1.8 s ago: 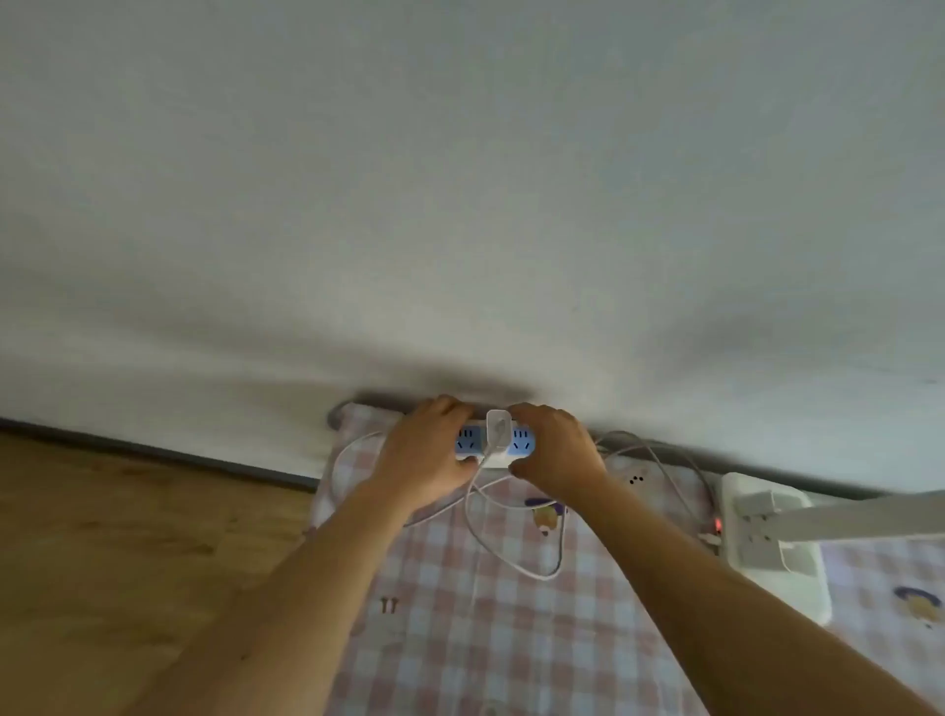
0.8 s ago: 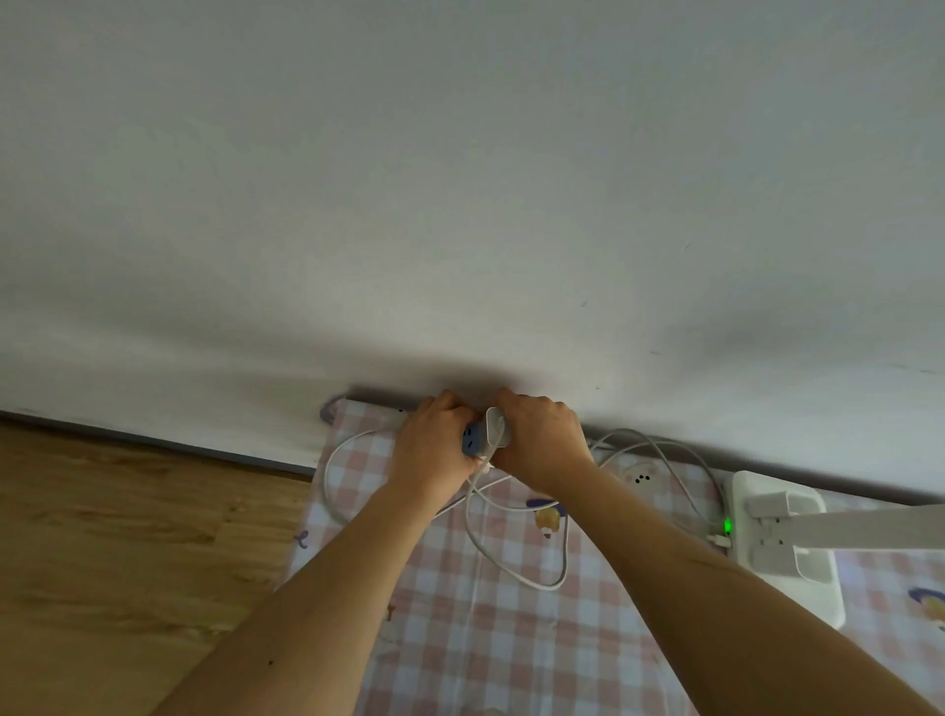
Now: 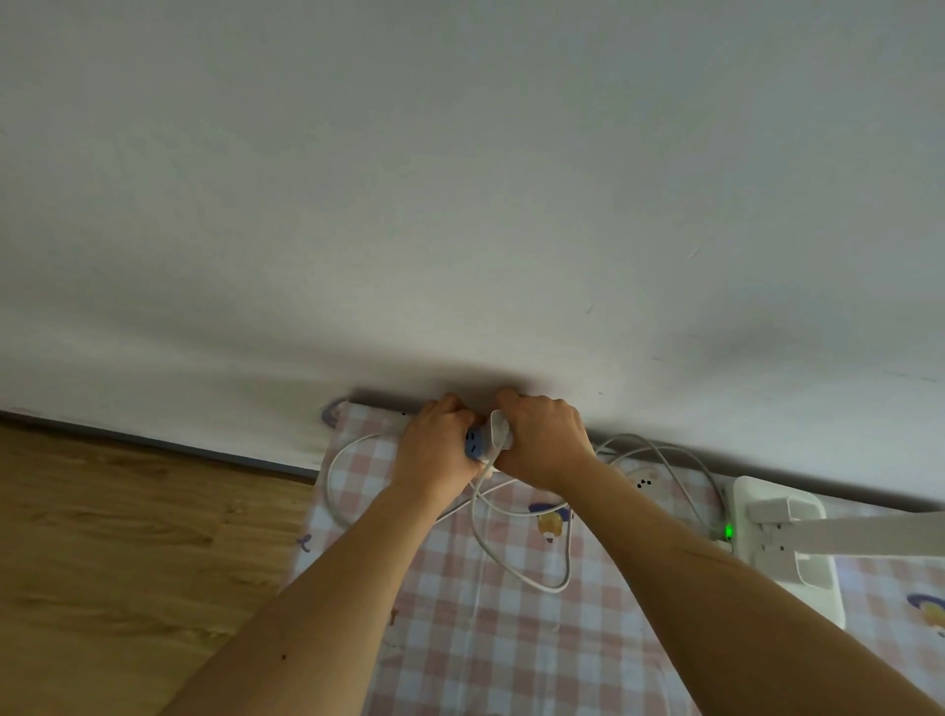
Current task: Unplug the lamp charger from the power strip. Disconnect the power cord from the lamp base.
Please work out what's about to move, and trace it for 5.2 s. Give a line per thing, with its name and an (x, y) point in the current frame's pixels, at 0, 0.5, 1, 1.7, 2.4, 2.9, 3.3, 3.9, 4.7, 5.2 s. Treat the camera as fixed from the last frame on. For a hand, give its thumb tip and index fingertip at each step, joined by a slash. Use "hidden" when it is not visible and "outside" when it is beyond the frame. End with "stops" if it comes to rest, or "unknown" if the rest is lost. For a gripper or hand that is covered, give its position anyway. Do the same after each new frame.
white charger with cable: (498, 433) (506, 441) (577, 508) (620, 608) (620, 608) (620, 608) (620, 608) (620, 608) (620, 608) (657, 644)
left hand: (492, 455)/(475, 436) (486, 464)/(483, 426) (486, 460)/(500, 416) (622, 500)/(642, 480) (747, 543)/(758, 513) (730, 549)/(728, 530) (720, 531)/(714, 515) (713, 527)/(710, 517) (726, 530)/(713, 516) (692, 572)/(683, 542)
right hand: (499, 446)/(507, 423) (498, 459)/(506, 422) (562, 528)/(571, 469) (675, 631)/(644, 559) (790, 568)/(843, 516) (764, 549)/(787, 514) (759, 547)/(762, 529) (761, 539)/(761, 530) (756, 549)/(760, 527) (755, 549)/(761, 535)

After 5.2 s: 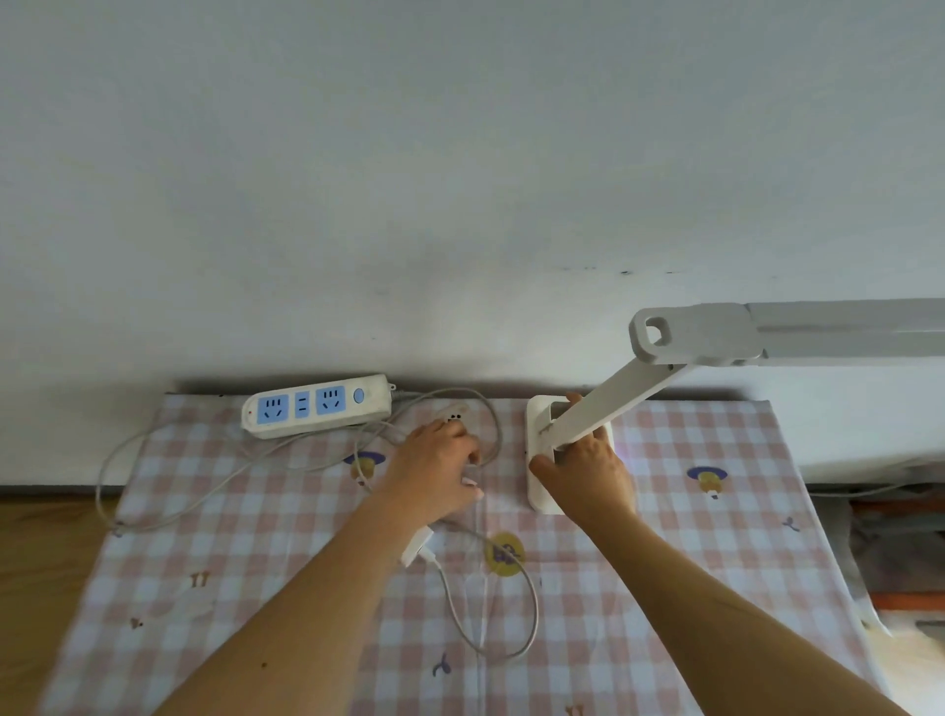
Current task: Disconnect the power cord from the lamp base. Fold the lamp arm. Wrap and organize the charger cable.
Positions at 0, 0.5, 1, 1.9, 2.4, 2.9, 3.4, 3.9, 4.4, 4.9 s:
white folding desk lamp: (611, 399) (611, 399) (622, 415) (628, 392) (631, 399) (626, 396) (624, 417) (632, 406) stops
left hand: (485, 485)/(479, 461) (575, 345)/(593, 313) (701, 389)/(695, 299) (653, 400)/(640, 373) (654, 400)/(655, 383) (656, 399)/(653, 379) (658, 395)/(653, 377) (658, 401)/(633, 322) (464, 436)/(473, 388) (425, 556)/(439, 507)
right hand: (537, 454)/(554, 443) (633, 427)/(630, 416) (847, 374)/(845, 368) (813, 365)/(860, 282) (810, 392)/(847, 297) (706, 430)/(686, 382) (656, 420)/(637, 419) (687, 440)/(675, 404) (562, 457)/(545, 462) (468, 542)/(454, 532)

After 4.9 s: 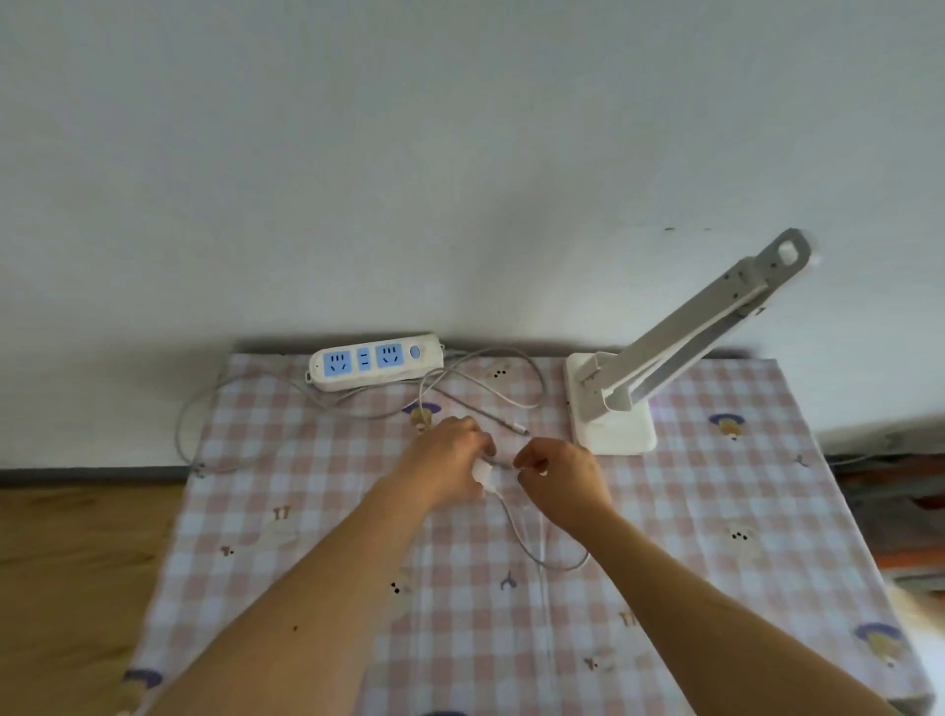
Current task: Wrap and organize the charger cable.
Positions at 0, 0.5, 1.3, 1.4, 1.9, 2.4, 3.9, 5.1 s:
white charger with cable: (480, 471) (470, 451) (495, 371) (501, 369) (491, 330) (486, 329) (489, 330) (487, 366)
left hand: (488, 487)/(497, 446) (477, 471)/(480, 437) (557, 376)/(536, 343) (562, 365)/(546, 353) (529, 283)/(526, 296) (522, 280)/(530, 292) (523, 241)/(518, 296) (557, 308)/(556, 323)
right hand: (527, 472)/(513, 465) (506, 468)/(513, 480) (559, 247)/(535, 252) (562, 233)/(536, 238) (544, 308)/(520, 300) (489, 404)/(487, 411) (526, 395)/(498, 368) (580, 255)/(577, 256)

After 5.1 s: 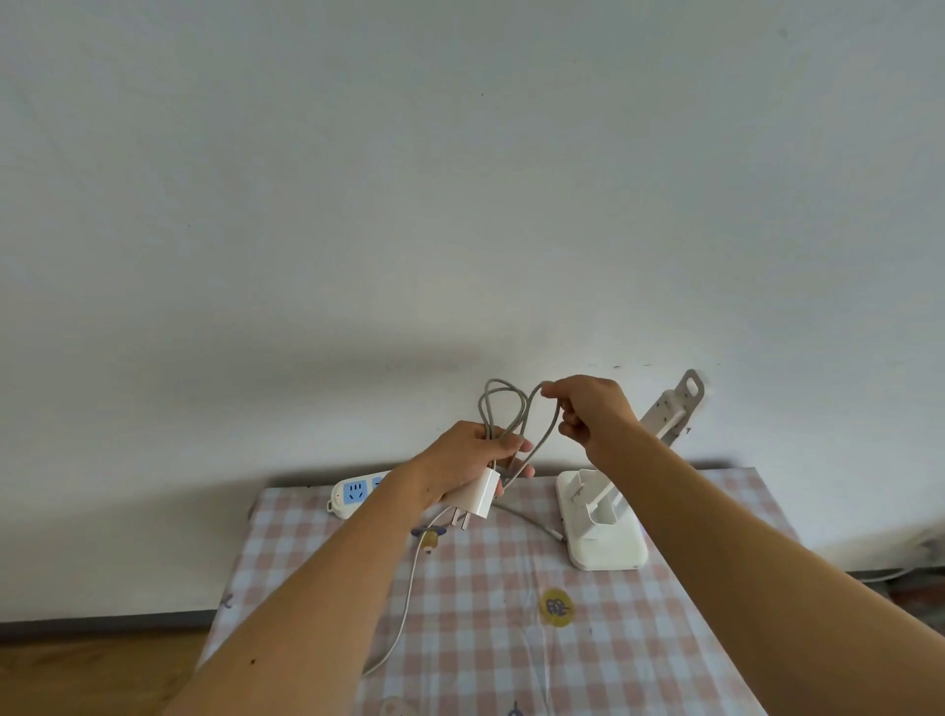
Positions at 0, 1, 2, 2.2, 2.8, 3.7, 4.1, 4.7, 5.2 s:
white charger with cable: (478, 489) (480, 423) (474, 472) (476, 476) (487, 482) (464, 424) (461, 467) (480, 473) (469, 440)
left hand: (525, 439)/(528, 450) (499, 353)/(497, 382) (543, 443)/(524, 429) (546, 450)/(530, 430) (550, 453)/(544, 453) (498, 357)/(488, 381) (534, 444)/(521, 420) (547, 426)/(531, 443) (502, 364)/(495, 398)
right hand: (542, 396)/(541, 395) (454, 502)/(439, 483) (547, 411)/(552, 432) (545, 390)/(564, 416) (553, 381)/(547, 385) (508, 491)/(511, 507) (556, 406)/(568, 432) (559, 371)/(546, 384) (497, 499)/(499, 500)

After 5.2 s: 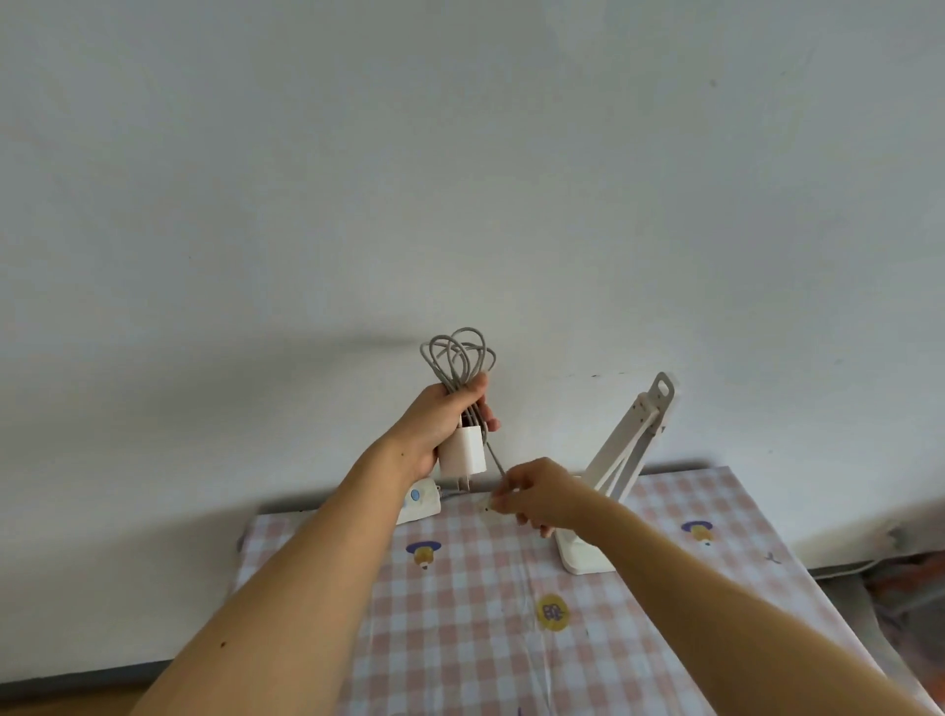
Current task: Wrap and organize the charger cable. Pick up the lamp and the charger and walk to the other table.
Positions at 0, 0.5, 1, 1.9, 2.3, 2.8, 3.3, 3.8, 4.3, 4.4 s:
white charger with cable: (462, 449) (448, 484) (482, 503) (551, 503) (554, 508) (532, 514) (405, 541) outside hidden hidden
white folding desk lamp: (620, 459) (620, 459) (620, 459) (647, 451) (653, 437) (632, 434) (499, 445) outside hidden hidden
left hand: (490, 374)/(486, 406) (520, 447)/(506, 436) (544, 460)/(532, 468) (593, 460)/(584, 452) (583, 462)/(580, 455) (555, 464)/(549, 458) (427, 472)/(423, 465) outside unknown
right hand: (492, 505)/(493, 505) (541, 438)/(544, 464) (537, 406)/(536, 423) (624, 488)/(631, 452) (588, 483)/(597, 463) (569, 482)/(579, 464) (444, 491)/(461, 459) outside unknown

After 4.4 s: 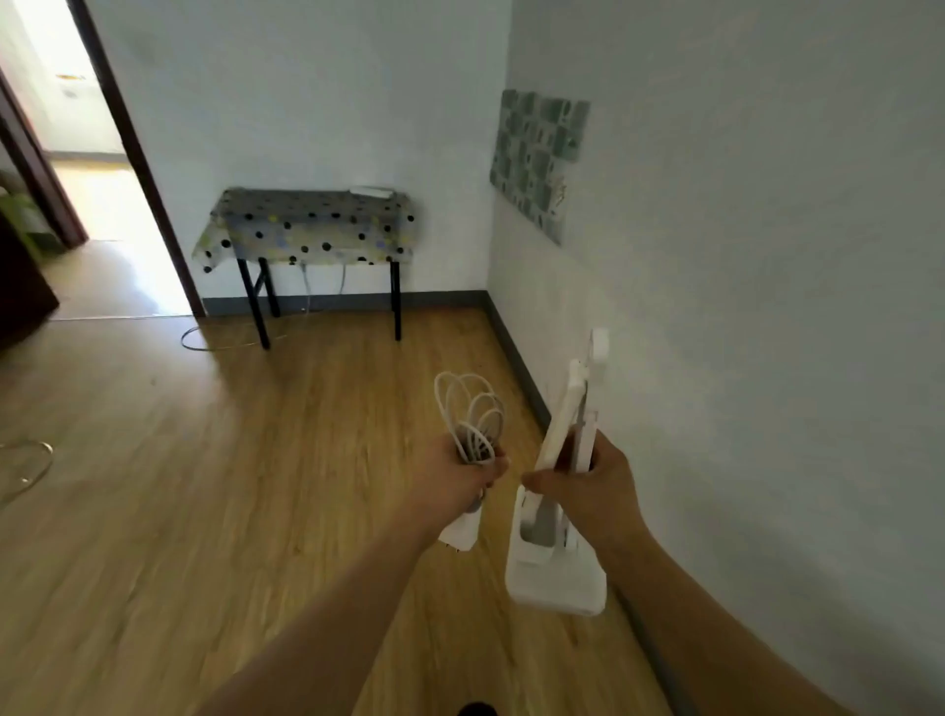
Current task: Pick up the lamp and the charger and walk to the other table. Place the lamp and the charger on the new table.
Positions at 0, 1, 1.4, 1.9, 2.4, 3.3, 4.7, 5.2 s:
white charger with cable: (462, 524) (355, 276) (304, 218) (298, 195) (307, 170) (279, 163) (292, 172) (288, 165)
white folding desk lamp: (564, 472) (401, 257) (348, 202) (333, 178) (336, 158) (303, 157) stops
left hand: (504, 461)/(502, 461) (375, 251)/(373, 248) (321, 195)/(318, 195) (312, 178)/(310, 177) (318, 157)/(316, 156) (286, 153)/(284, 151) (298, 164)/(295, 162) (292, 156)/(290, 154)
right hand: (516, 475)/(543, 442) (380, 252)/(393, 244) (330, 203)/(343, 192) (318, 178)/(328, 171) (324, 158)/(332, 154) (294, 157)/(300, 154) (304, 164)/(305, 159) (297, 155)/(304, 154)

